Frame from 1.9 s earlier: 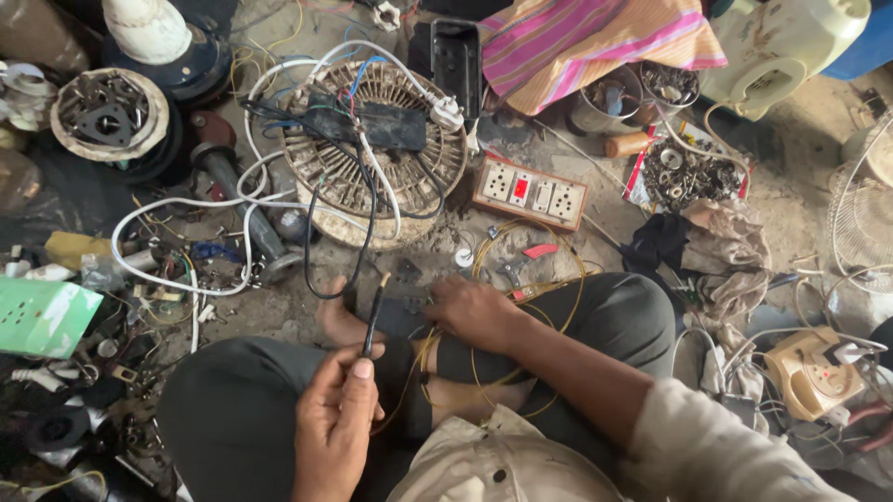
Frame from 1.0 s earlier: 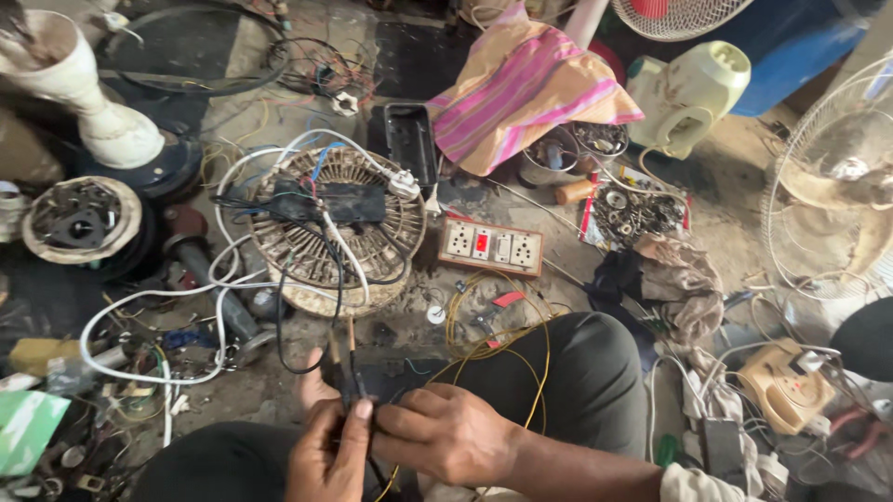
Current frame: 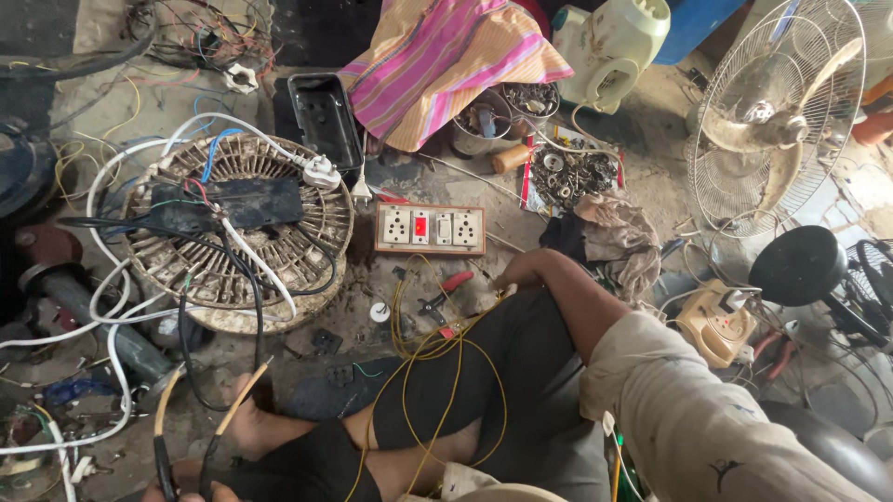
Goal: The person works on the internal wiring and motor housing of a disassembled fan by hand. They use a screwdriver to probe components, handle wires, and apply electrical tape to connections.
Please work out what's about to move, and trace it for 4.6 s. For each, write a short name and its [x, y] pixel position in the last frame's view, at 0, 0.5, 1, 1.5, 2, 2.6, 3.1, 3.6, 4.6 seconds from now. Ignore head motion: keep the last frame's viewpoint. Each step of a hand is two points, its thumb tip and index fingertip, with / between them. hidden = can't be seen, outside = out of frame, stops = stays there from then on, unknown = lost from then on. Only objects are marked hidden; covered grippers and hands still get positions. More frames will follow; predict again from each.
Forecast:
black test probe with tan tip: [160, 443] [181, 433] [189, 432] [188, 436] [157, 462] [119, 384] [52, 314] [78, 327] [92, 325]
black test probe with tan tip: [218, 435] [240, 428] [246, 429] [247, 432] [248, 428] [359, 304] [362, 232] [219, 252] [205, 264]
yellow test lead wire with plug: [446, 349] [464, 340] [467, 339] [465, 341] [451, 358] [471, 348] [469, 333] stops
left hand: [193, 470]/[204, 456] [218, 479]/[226, 466] [216, 486]/[233, 467] [220, 493]/[234, 467] [236, 493]/[219, 464] [150, 397]/[150, 368] [69, 312]/[79, 307] [96, 311]/[99, 312] [104, 309]/[109, 311]
right hand: [497, 288]/[506, 293] [555, 281]/[554, 275] [497, 225]/[498, 214] [480, 230]/[478, 220] [461, 246]/[462, 236] [367, 317]/[339, 328] [370, 273]/[366, 251] [264, 287]/[252, 261] [248, 294]/[234, 268]

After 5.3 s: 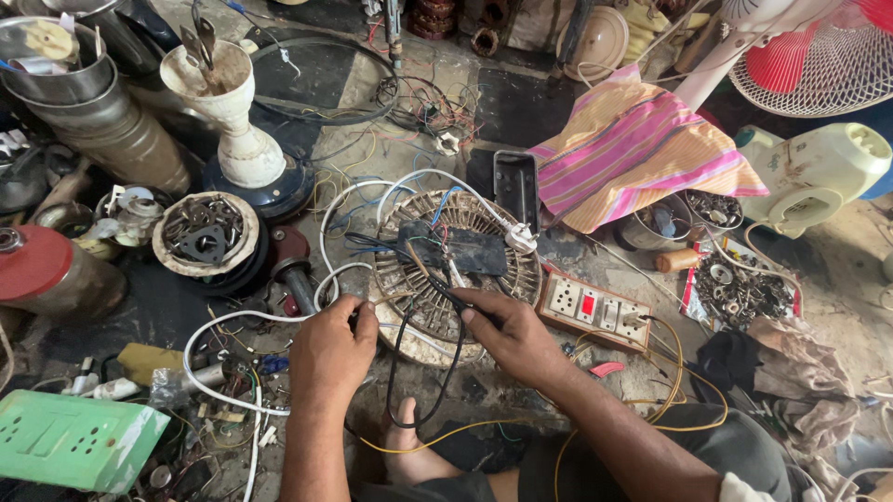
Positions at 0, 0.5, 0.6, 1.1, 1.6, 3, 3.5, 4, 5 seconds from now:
black test probe with tan tip: [357, 314] [355, 313] [356, 314] [357, 314] [358, 317] [344, 302] [351, 300] [455, 394] [327, 421]
black test probe with tan tip: [437, 284] [436, 284] [436, 284] [436, 285] [437, 276] [540, 314] [515, 397] [473, 402] [339, 410]
yellow test lead wire with plug: [661, 407] [663, 409] [662, 409] [662, 408] [663, 410] [657, 410] [654, 415] [714, 421] [669, 449]
left hand: [370, 305]/[364, 309] [370, 304]/[364, 307] [370, 304]/[363, 308] [373, 306]/[367, 307] [372, 310]/[366, 311] [348, 302]/[345, 304] [358, 297]/[352, 318] [462, 411]/[476, 405] [351, 424]/[349, 411]
right hand: [465, 317]/[453, 295] [465, 319]/[454, 297] [466, 318]/[454, 296] [465, 317]/[453, 296] [466, 311]/[456, 287] [550, 361]/[542, 332] [539, 450]/[531, 421] [508, 473]/[503, 447] [638, 313]/[648, 303]

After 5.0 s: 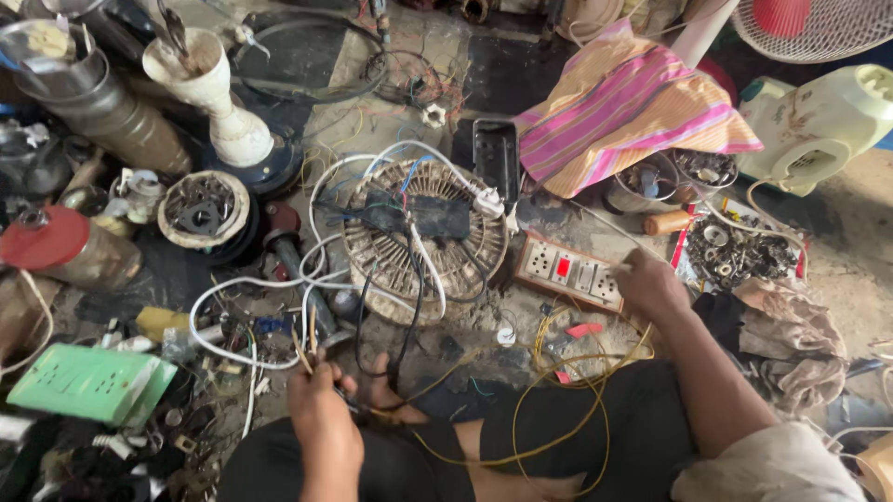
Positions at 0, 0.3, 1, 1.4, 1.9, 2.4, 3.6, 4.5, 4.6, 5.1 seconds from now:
black test probe with tan tip: [304, 360] [294, 341] hidden hidden hidden hidden hidden hidden hidden hidden
yellow test lead wire with plug: [586, 383] [586, 393] [585, 390] [529, 365] stops
black fan power cable: [405, 342] [405, 342] [405, 342] [405, 342] [385, 312] [377, 308] [403, 318] [414, 330] [414, 326] [412, 335]
left hand: [326, 363]/[325, 353] [316, 341]/[308, 342] [349, 260]/[342, 249] [377, 258]/[366, 245] [374, 251]/[372, 247] [386, 257]/[384, 245] [396, 259]/[409, 257] [402, 256]/[409, 271] [394, 251]/[408, 259] [376, 253]/[387, 260]
right hand: [618, 272]/[631, 264] [637, 291]/[643, 279] [640, 285]/[645, 270] [623, 261]/[629, 244] [428, 265]/[431, 237] [408, 254]/[405, 245] [430, 260]/[431, 253] [434, 275]/[435, 260] [442, 306]/[442, 295] [537, 493]/[535, 495]

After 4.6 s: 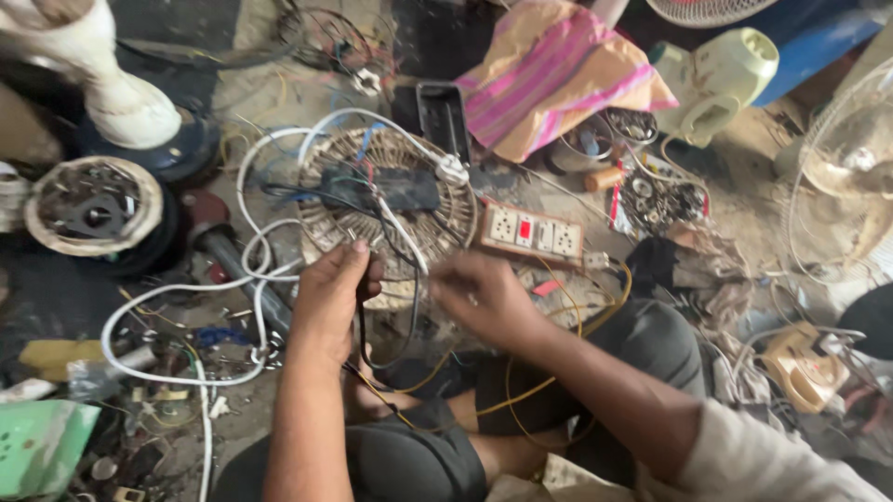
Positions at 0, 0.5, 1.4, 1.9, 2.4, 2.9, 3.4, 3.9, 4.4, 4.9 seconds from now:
black fan power cable: [413, 328] [405, 335] [403, 328] [408, 348] [408, 347] [405, 345] [406, 345] [404, 344] [402, 341] [410, 347]
yellow screwdriver: hidden hidden [484, 346] [436, 288] [434, 287] [427, 287] [427, 286] [450, 275] [508, 225] [491, 274]
left hand: [364, 246]/[379, 254] [337, 252]/[351, 258] [348, 255]/[354, 257] [356, 257]/[365, 254] [359, 258]/[368, 253] [375, 269]/[375, 256] [379, 271]/[378, 256] [386, 270]/[386, 257] [381, 271]/[387, 263] [368, 265]/[374, 260]
right hand: [434, 300]/[429, 287] [537, 465]/[534, 467] [516, 360]/[484, 338] [440, 302]/[421, 271] [440, 301]/[419, 271] [438, 301]/[426, 276] [440, 293]/[428, 276] [431, 283]/[429, 263] [498, 175]/[494, 182] [470, 233]/[462, 226]

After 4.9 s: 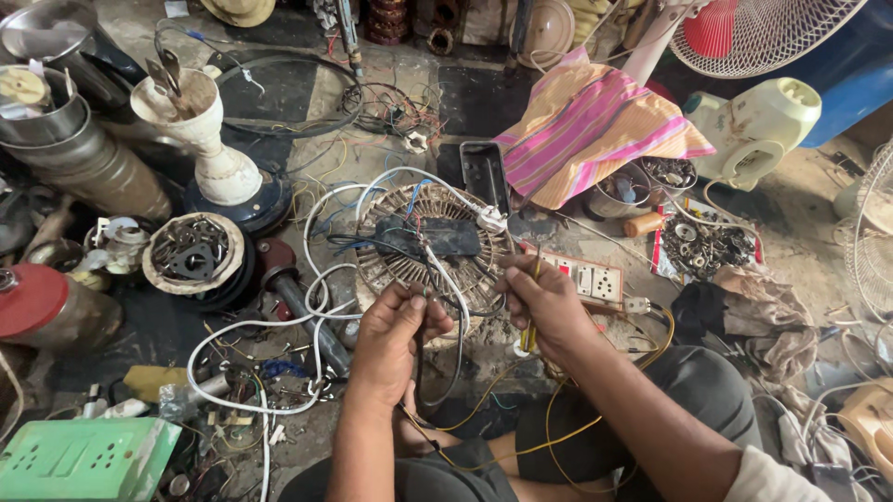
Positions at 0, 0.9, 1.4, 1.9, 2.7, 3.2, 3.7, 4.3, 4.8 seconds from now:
black fan power cable: [455, 376] [453, 375] [445, 370] [457, 384] [462, 388] [455, 400] [449, 401] [454, 384] [457, 380]
yellow screwdriver: [532, 310] hidden hidden hidden [449, 328] [442, 326] [452, 342] [447, 323] [485, 357]
left hand: [418, 298]/[424, 294] [443, 306]/[447, 304] [443, 303]/[444, 302] [402, 293]/[411, 296] [406, 292]/[410, 292] [406, 290]/[410, 291] [408, 288]/[411, 291] [411, 288]/[415, 289] [422, 290]/[420, 292]
right hand: [512, 271]/[504, 264] [473, 270]/[476, 265] [456, 305]/[460, 301] [440, 320]/[442, 296] [455, 339]/[441, 312] [446, 336]/[433, 311] [449, 330]/[439, 318] [454, 325]/[442, 314] [445, 306]/[453, 306]

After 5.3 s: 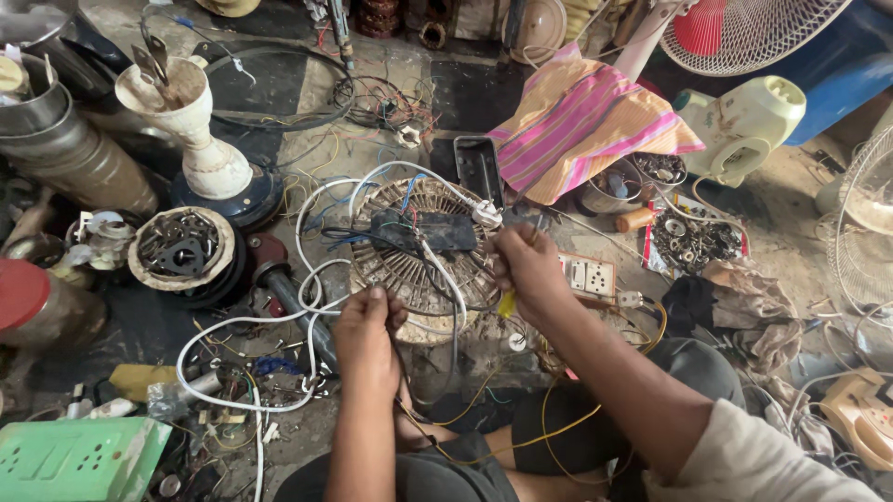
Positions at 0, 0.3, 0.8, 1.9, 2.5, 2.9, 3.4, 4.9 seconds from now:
black fan power cable: [452, 376] [458, 382] [457, 388] [451, 378] [442, 375] [440, 374] [441, 376] [468, 363]
yellow screwdriver: [512, 286] hidden hidden hidden [493, 331] [481, 335] hidden hidden
left hand: [380, 290]/[387, 290] [384, 293]/[390, 288] [389, 292]/[394, 284] [405, 291]/[400, 274] [412, 291]/[399, 276] [420, 294]/[412, 278] [423, 297]/[430, 294] [423, 303]/[426, 289]
right hand: [492, 243]/[492, 244] [421, 320]/[421, 307] [412, 326]/[409, 311] [416, 294]/[415, 290] [444, 300]/[440, 292] [437, 293]/[439, 295] [440, 305]/[439, 294] [548, 475]/[537, 463]

